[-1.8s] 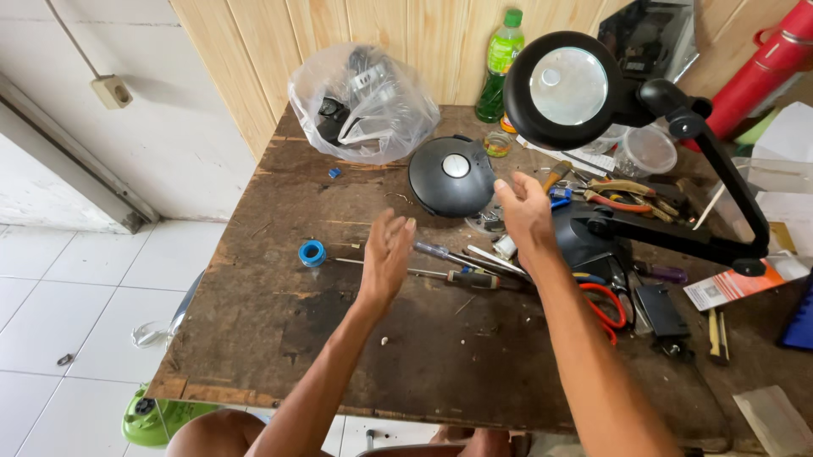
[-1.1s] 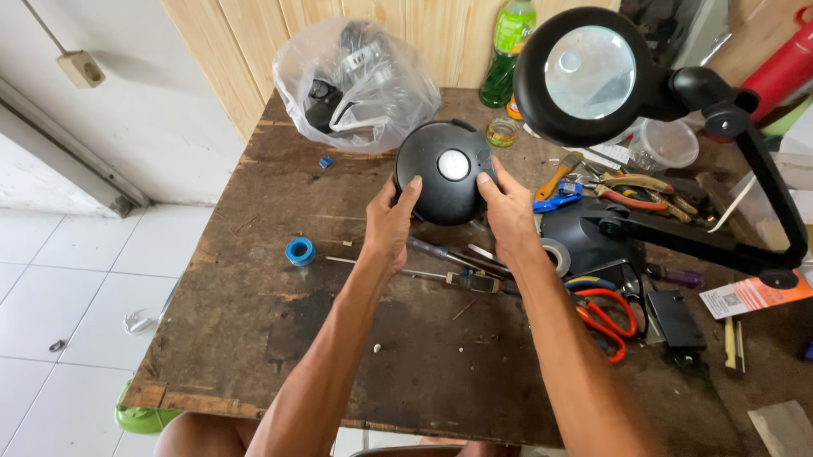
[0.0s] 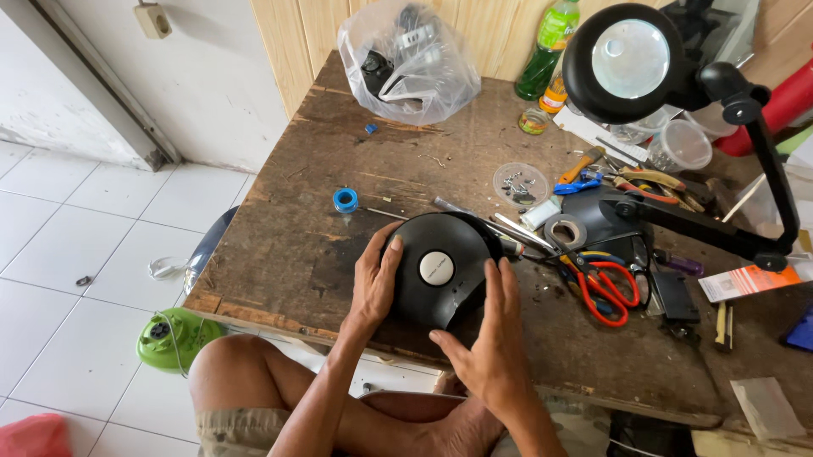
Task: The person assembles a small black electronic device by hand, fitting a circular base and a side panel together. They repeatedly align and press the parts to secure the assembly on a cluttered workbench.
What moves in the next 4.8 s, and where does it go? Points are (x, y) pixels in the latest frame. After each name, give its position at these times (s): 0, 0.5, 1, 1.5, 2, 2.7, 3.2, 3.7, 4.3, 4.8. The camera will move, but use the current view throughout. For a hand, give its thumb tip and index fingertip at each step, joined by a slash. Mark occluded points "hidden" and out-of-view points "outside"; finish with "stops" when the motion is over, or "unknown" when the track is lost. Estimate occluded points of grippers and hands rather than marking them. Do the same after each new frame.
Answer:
round black speaker body: (438, 270) (439, 270) (453, 268) (464, 258) (471, 253) (480, 255) (472, 259) (466, 259) (463, 267) (466, 273)
round black perforated base: (493, 244) (464, 220) stops
curved black button strip: hidden hidden hidden hidden hidden (432, 235) (423, 236) (434, 213) (427, 222) (445, 230)
left hand: (397, 240)/(404, 226) (385, 242)/(406, 225) (388, 243)/(408, 224) (401, 246)/(412, 223) (409, 257)/(416, 228) (427, 255)/(425, 226) (414, 237)/(425, 228) (412, 242)/(421, 228) (412, 232)/(424, 220) (427, 247)/(435, 234)
right hand: (434, 331)/(489, 264) (442, 331)/(479, 268) (461, 327)/(500, 270) (476, 309)/(511, 255) (484, 302)/(517, 247) (502, 305)/(527, 246) (493, 311)/(522, 250) (482, 312)/(510, 249) (475, 323)/(502, 261) (472, 327)/(507, 268)

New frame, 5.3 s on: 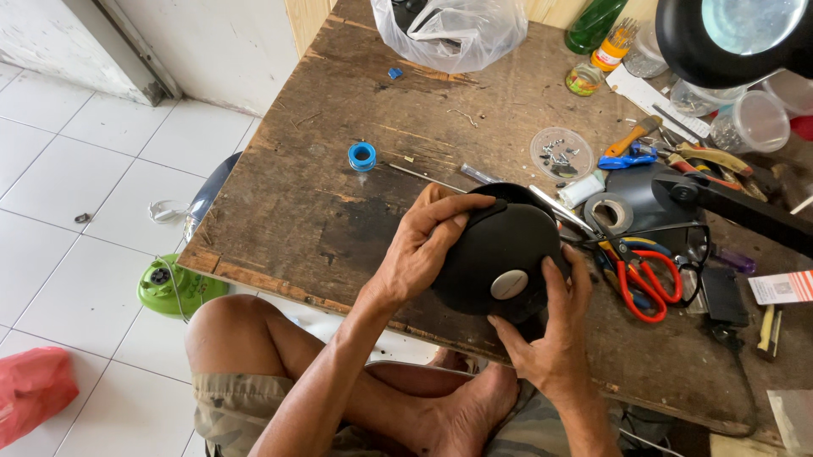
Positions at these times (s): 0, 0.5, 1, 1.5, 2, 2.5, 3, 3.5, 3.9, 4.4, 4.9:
round black speaker body: (498, 261) (505, 265) (511, 266) (509, 266) (516, 268) (503, 262) (506, 235) (502, 226) (499, 228) (517, 232) (550, 276)
left hand: (461, 215)/(490, 200) (480, 225)/(502, 190) (493, 229)/(518, 203) (491, 217)/(520, 201) (517, 235)/(531, 207) (479, 200)/(512, 192) (477, 138)/(518, 165) (470, 130)/(500, 163) (472, 147)/(501, 170) (528, 184)/(523, 155) (529, 301)/(554, 264)
right hand: (494, 316)/(545, 260) (493, 316)/(546, 266) (493, 317)/(548, 268) (492, 318)/(549, 268) (493, 317)/(550, 268) (495, 322)/(550, 256) (508, 301)/(563, 228) (516, 287)/(551, 209) (517, 283)/(555, 207) (513, 276)/(573, 215) (519, 304)/(580, 252)

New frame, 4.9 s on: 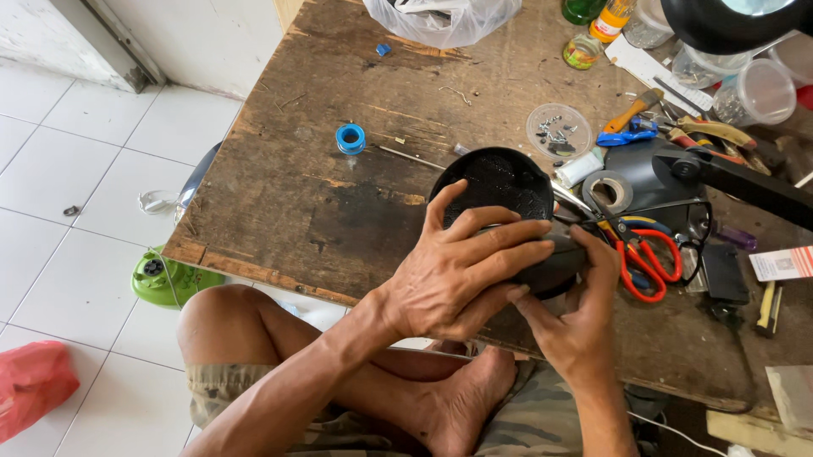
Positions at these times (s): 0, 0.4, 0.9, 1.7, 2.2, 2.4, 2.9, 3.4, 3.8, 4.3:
round black speaker body: (546, 260) (500, 285) (466, 295) (514, 304) (517, 304) (517, 305) (521, 308) (511, 309) (506, 316) (508, 320)
left hand: (524, 287)/(549, 247) (461, 305)/(493, 283) (407, 287)/(409, 231) (485, 322)/(491, 249) (503, 346)/(506, 254) (506, 347)/(506, 252) (488, 338)/(504, 261) (497, 293)/(524, 254) (492, 295)/(523, 261) (499, 307)/(526, 258)
right hand: (515, 290)/(577, 233) (490, 327)/(550, 289) (465, 351)/(511, 329) (509, 374)/(550, 275) (531, 355)/(552, 272) (523, 358)/(553, 273) (510, 373)/(554, 259) (476, 393)/(551, 267) (485, 378)/(534, 252) (467, 383)/(521, 258)

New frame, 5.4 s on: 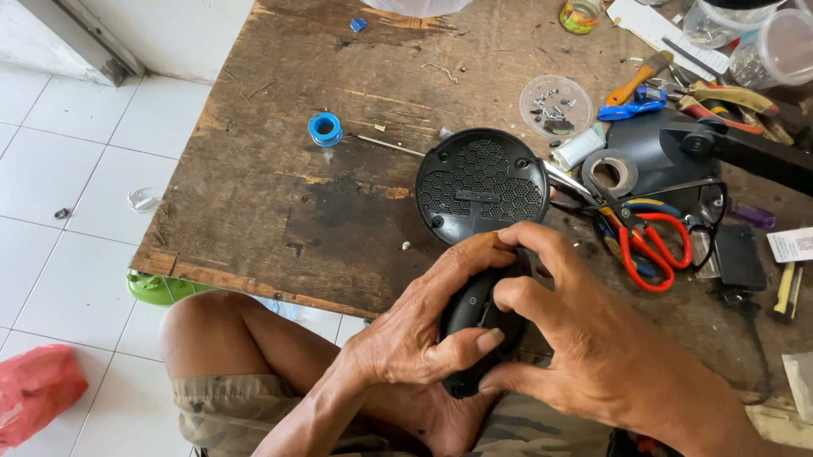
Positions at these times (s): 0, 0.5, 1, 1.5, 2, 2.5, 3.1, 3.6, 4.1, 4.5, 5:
curved black button strip: (470, 308) (470, 310) (471, 311) (472, 327) (471, 323) (468, 327) (472, 319) (478, 307) (480, 303) (487, 293) (482, 313)
left hand: (493, 337)/(509, 260) (499, 349)/(516, 258) (494, 357)/(512, 261) (477, 309)/(513, 256) (473, 329)/(508, 267) (461, 394)/(495, 273) (459, 365)/(492, 267) (459, 374)/(476, 319) (459, 373)/(479, 316) (467, 369)/(480, 315) (474, 356)/(499, 278)
right hand: (486, 381)/(502, 300) (497, 378)/(496, 300) (494, 376)/(496, 306) (491, 379)/(497, 304) (492, 380)/(498, 308) (492, 373)/(497, 305) (491, 374)/(496, 304) (497, 371)/(498, 303) (499, 370)/(500, 301) (495, 371)/(499, 303) (488, 376)/(505, 297)

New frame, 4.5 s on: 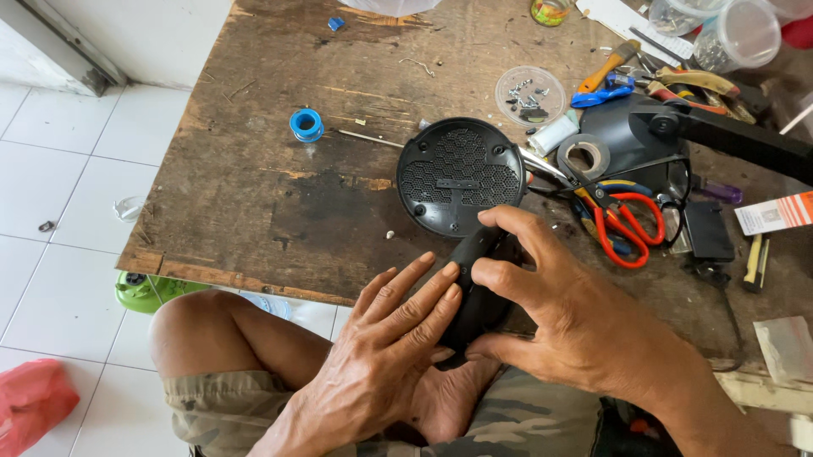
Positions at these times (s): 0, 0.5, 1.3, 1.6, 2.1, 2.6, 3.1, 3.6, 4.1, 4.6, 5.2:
round black speaker body: (478, 300) (474, 302) (483, 301) (478, 303) (488, 300) (490, 295) (488, 284) (480, 298) (478, 299) (480, 300) (495, 308)
curved black button strip: (466, 273) (461, 291) (465, 277) (461, 276) (485, 290) (493, 289) (515, 280) (557, 266) (538, 299) (531, 288) (575, 291)
left hand: (450, 347)/(460, 293) (453, 330)/(475, 255) (472, 280)/(497, 243) (473, 276)/(492, 226) (486, 320)/(491, 238) (470, 281)/(492, 222) (503, 310)/(484, 223) (503, 326)/(481, 228) (502, 325)/(482, 228) (498, 319)/(475, 225) (526, 346)/(486, 244)
right hand: (478, 348)/(478, 281) (472, 354)/(483, 275) (446, 376)/(514, 238) (506, 311)/(519, 232) (523, 309)/(519, 231) (475, 352)/(507, 281) (539, 323)/(548, 305) (582, 322)/(589, 306) (524, 343)/(553, 299) (550, 331)/(551, 313) (604, 358)/(605, 325)

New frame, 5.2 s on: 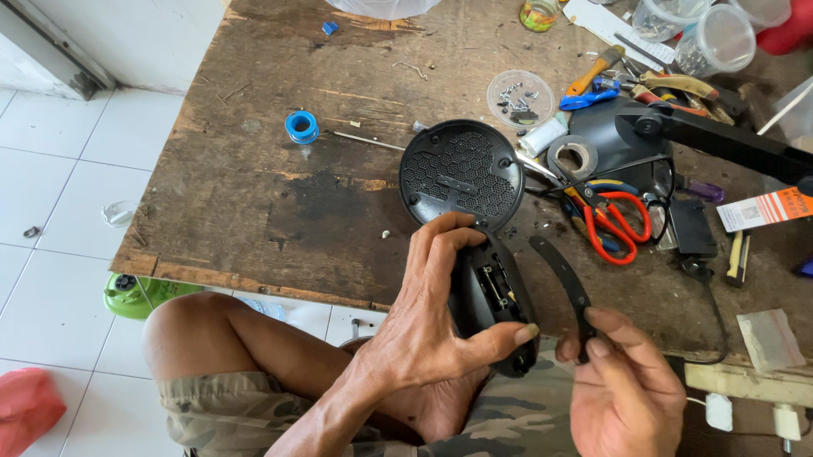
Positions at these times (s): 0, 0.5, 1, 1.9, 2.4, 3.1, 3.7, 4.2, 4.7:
round black speaker body: (492, 301) (511, 308) (535, 318) (526, 324) (516, 317) (508, 313) (509, 312) (497, 300) (500, 296)
curved black button strip: (568, 286) (572, 317) (570, 307) (569, 316) (539, 304) (524, 307) (523, 304) (508, 298) (517, 299)
left hand: (522, 337)/(481, 240) (553, 361)/(470, 234) (583, 364)/(508, 247) (573, 373)/(494, 259) (551, 373)/(502, 256) (540, 382)/(494, 252) (541, 374)/(497, 251) (505, 345)/(498, 235) (520, 327)/(517, 228)
right hand: (596, 350)/(597, 318) (607, 396)/(615, 370) (607, 365)/(611, 341) (612, 383)/(633, 354) (565, 377)/(585, 338) (542, 369)/(566, 343) (539, 375)/(559, 351) (514, 371)/(532, 339) (509, 375)/(543, 341)

